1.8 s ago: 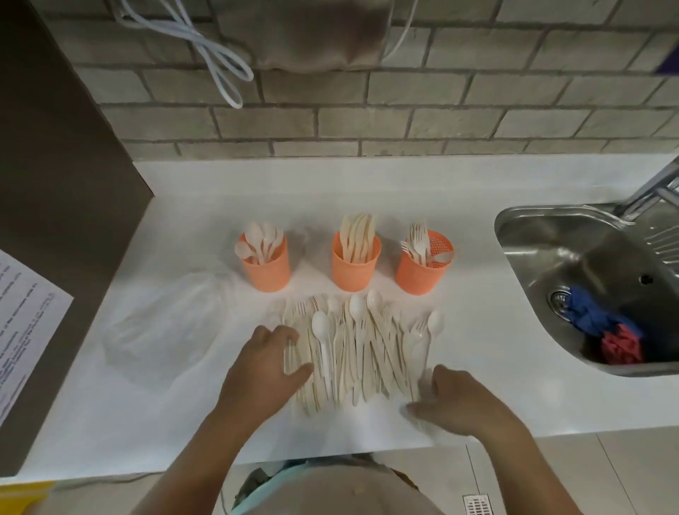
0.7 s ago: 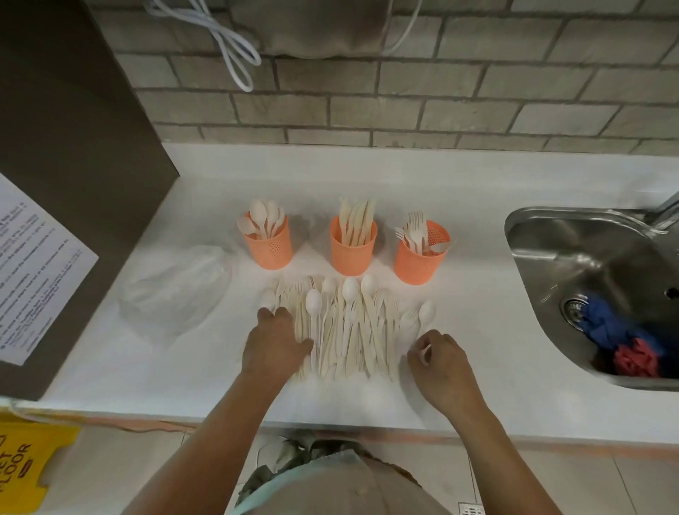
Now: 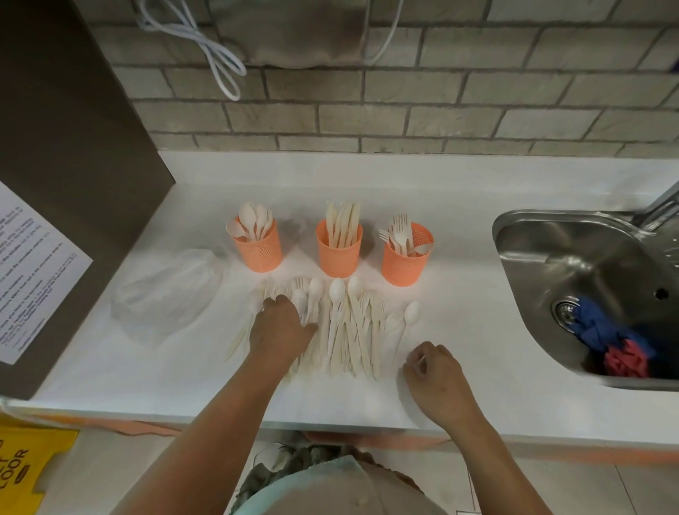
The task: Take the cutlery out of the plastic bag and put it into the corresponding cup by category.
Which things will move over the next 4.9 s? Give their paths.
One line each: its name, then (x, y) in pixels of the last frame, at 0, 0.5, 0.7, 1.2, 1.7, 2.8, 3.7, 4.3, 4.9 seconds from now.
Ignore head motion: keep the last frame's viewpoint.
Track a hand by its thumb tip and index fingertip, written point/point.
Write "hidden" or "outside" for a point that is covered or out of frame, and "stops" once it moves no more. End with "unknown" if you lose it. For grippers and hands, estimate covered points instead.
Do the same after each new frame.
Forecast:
pair of white spoons: hidden hidden hidden (269, 304) (273, 299) (323, 259) (280, 250) (257, 243) (238, 187)
few cream knives: hidden hidden hidden hidden hidden (338, 255) (275, 267) (240, 250) (208, 243)
left hand: (313, 323)/(284, 309) (293, 306)/(284, 306) (273, 296)/(267, 303) (285, 312)/(263, 300) (279, 316)/(265, 313) (349, 273)/(356, 258) (275, 275)/(288, 275) (245, 261)/(253, 266) (221, 250)/(222, 252)
right hand: (410, 362)/(412, 361) (422, 366)/(423, 363) (423, 366)/(424, 363) (419, 366)/(420, 361) (418, 367)/(421, 363) (368, 285)/(357, 290) (301, 237)/(290, 231) (270, 233)/(268, 228) (255, 169)/(249, 169)

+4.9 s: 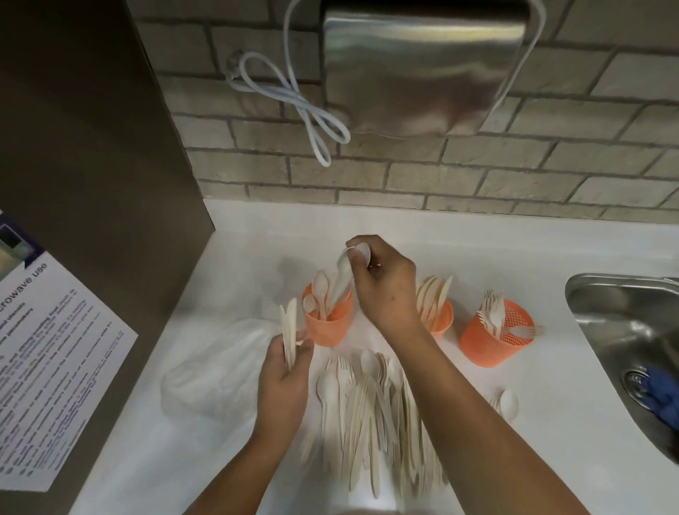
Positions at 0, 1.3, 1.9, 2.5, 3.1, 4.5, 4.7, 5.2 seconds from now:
pair of white spoons: (345, 274) (339, 302) (341, 293) hidden hidden hidden hidden hidden
few cream knives: (291, 329) (320, 248) (307, 250) (381, 311) (447, 320) (467, 277) (452, 287) hidden
cream knife: hidden hidden hidden hidden (405, 329) (396, 307) (401, 314) (416, 321)
left hand: (306, 337)/(308, 340) (309, 260)/(300, 271) (318, 260)/(312, 270) (376, 329)/(378, 350) (409, 341)/(424, 340) (397, 321)/(411, 304) (406, 326)/(415, 310) (418, 328)/(416, 319)
right hand: (357, 249)/(349, 248) (357, 294)/(345, 288) (360, 283)/(352, 263) (393, 306)/(388, 308) (480, 287)/(479, 291) (497, 260)/(498, 240) (474, 268)/(470, 251) (448, 297)/(432, 280)

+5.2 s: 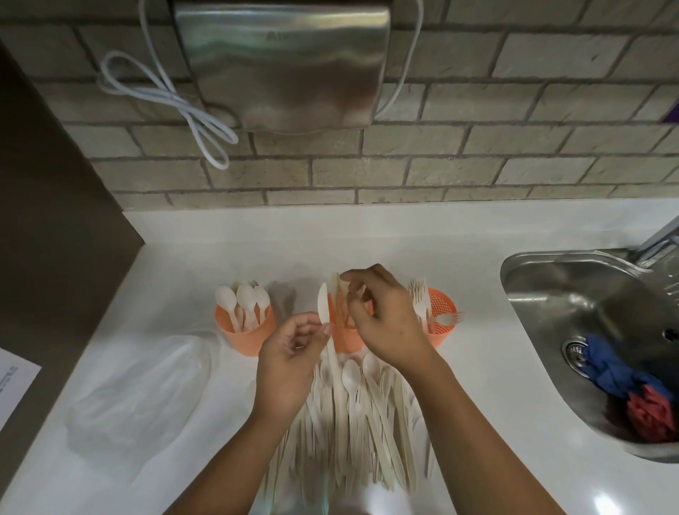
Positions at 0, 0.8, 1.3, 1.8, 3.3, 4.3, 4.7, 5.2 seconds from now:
cream knife: (326, 322) (363, 272) hidden hidden hidden hidden hidden hidden
white fork: hidden hidden hidden hidden (327, 355) (276, 329) (270, 325) (257, 320)
white spoon: hidden hidden hidden hidden (381, 357) (302, 330) (297, 327) (286, 322)
cream knife: hidden hidden hidden hidden (395, 365) (368, 299) (353, 262) hidden
cream knife: hidden hidden hidden hidden (377, 376) (322, 390) (311, 389) (302, 385)
bunch of cream knives: hidden hidden hidden hidden (323, 453) (283, 430) (273, 428) (267, 422)
left hand: (328, 329)/(326, 320) (321, 332)/(321, 320) (303, 331)/(308, 320) (301, 414)/(275, 404) (353, 371)/(358, 379) (316, 345)/(310, 353) (309, 340)/(307, 343) (299, 336)/(296, 338)
right hand: (354, 294)/(340, 278) (382, 248)/(380, 233) (360, 273)/(354, 261) (393, 389)/(422, 416) (392, 399)/(365, 397) (373, 294)/(365, 269) (356, 270)/(360, 241) (344, 282)/(343, 269)

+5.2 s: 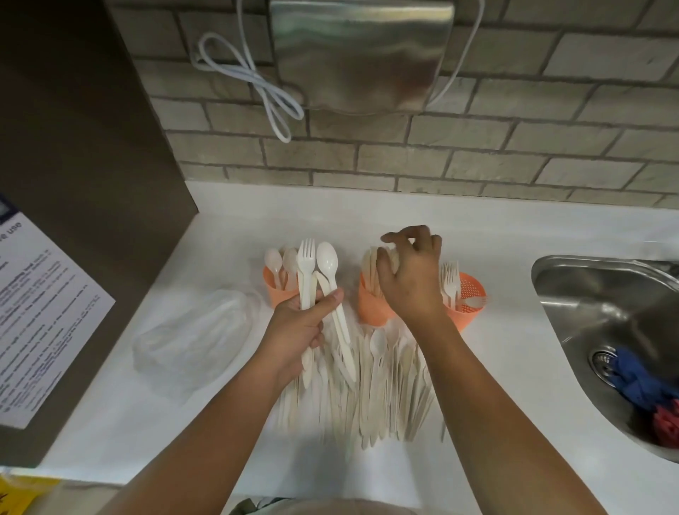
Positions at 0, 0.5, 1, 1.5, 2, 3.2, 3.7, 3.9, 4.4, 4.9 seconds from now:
white fork: (307, 274) (287, 264) (294, 268) (299, 278) (294, 278) (255, 316) (239, 306) (235, 299) (235, 291) (251, 276)
white spoon: (331, 278) (314, 269) (320, 275) (324, 288) (321, 287) (276, 255) (281, 261) (284, 261) (289, 259) (292, 266)
cream knife: (341, 334) (336, 337) (397, 259) (398, 235) hidden hidden hidden hidden hidden hidden
bunch of cream knives: (308, 361) (301, 347) (300, 291) (298, 299) (294, 300) (251, 346) (230, 341) (226, 333) (226, 324) (243, 306)
left hand: (341, 292)/(339, 294) (323, 273)/(320, 281) (327, 283)/(326, 289) (329, 297)/(327, 302) (326, 297)/(326, 299) (261, 318)/(270, 321) (239, 316)/(254, 311) (236, 310)/(250, 306) (235, 303)/(250, 300) (251, 286)/(264, 285)
right hand: (384, 252)/(384, 241) (334, 350)/(330, 323) (401, 251)/(393, 241) (405, 240)/(404, 202) (395, 260)/(390, 244) (294, 233)/(283, 229) (296, 257)/(284, 238) (303, 252)/(286, 243) (309, 251)/(291, 245) (295, 250)/(292, 251)

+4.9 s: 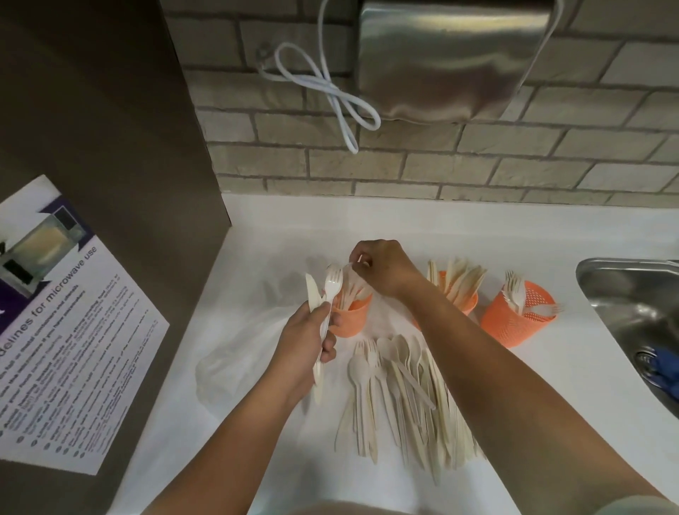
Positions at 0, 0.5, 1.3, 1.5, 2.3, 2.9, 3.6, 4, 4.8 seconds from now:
white fork: (330, 295) (339, 287) (479, 277) (575, 268) (534, 292) hidden hidden hidden hidden
bunch of cream knives: (316, 327) (327, 313) (387, 315) (393, 319) (394, 304) (404, 291) (412, 268) (420, 276) (469, 258)
left hand: (325, 305)/(335, 303) (337, 296)/(347, 290) (391, 300)/(406, 312) (400, 305)/(416, 309) (403, 283)/(411, 293) (401, 292)/(412, 303) (415, 256)/(425, 267) (427, 272)/(443, 283) (461, 247)/(456, 237)
right hand: (358, 264)/(353, 266) (366, 250)/(359, 250) (511, 253)/(519, 238) (618, 250)/(617, 239) (404, 284)/(400, 291) (426, 263)/(413, 256) (437, 289)/(403, 282) (441, 261)/(431, 251) (475, 232)/(473, 240)

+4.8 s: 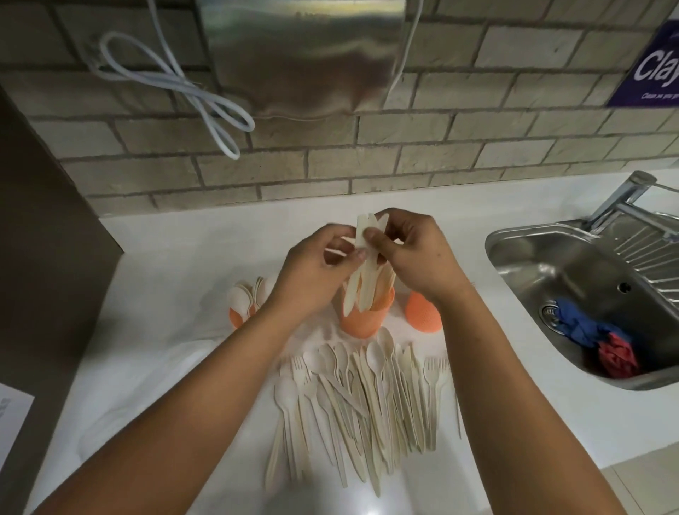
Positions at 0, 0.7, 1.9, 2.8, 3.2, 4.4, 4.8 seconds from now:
bunch of cream knives: (365, 261) (369, 289) stops
bunch of mixed cutlery: hidden hidden hidden (353, 394) (350, 394) (366, 376) (378, 363)
left hand: (361, 248)/(357, 238) (357, 270)/(353, 237) (380, 364)/(356, 344) (368, 387)/(326, 380) (351, 410)/(326, 381) (361, 391)/(355, 396) (388, 375)/(383, 373)
right hand: (372, 230)/(372, 239) (382, 248)/(375, 233) (451, 348)/(454, 357) (420, 399)/(430, 373) (430, 402)/(433, 370) (441, 398)/(434, 379) (451, 389)/(450, 352)

